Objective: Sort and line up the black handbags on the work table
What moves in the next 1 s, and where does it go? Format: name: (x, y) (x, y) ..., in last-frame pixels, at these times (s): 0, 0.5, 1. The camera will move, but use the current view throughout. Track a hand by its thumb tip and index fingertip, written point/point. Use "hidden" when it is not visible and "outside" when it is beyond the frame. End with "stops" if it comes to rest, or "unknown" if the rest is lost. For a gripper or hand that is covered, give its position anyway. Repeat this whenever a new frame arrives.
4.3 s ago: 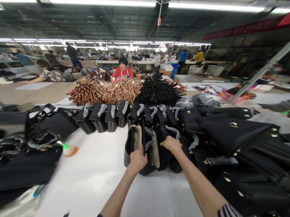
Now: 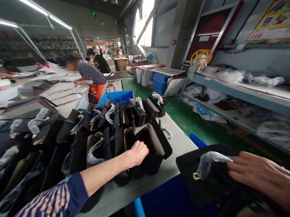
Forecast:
bunch of black handbags: (146, 151) (140, 148) (143, 144)
left hand: (144, 155)/(145, 155) (146, 162)/(148, 161) (156, 143)/(158, 139)

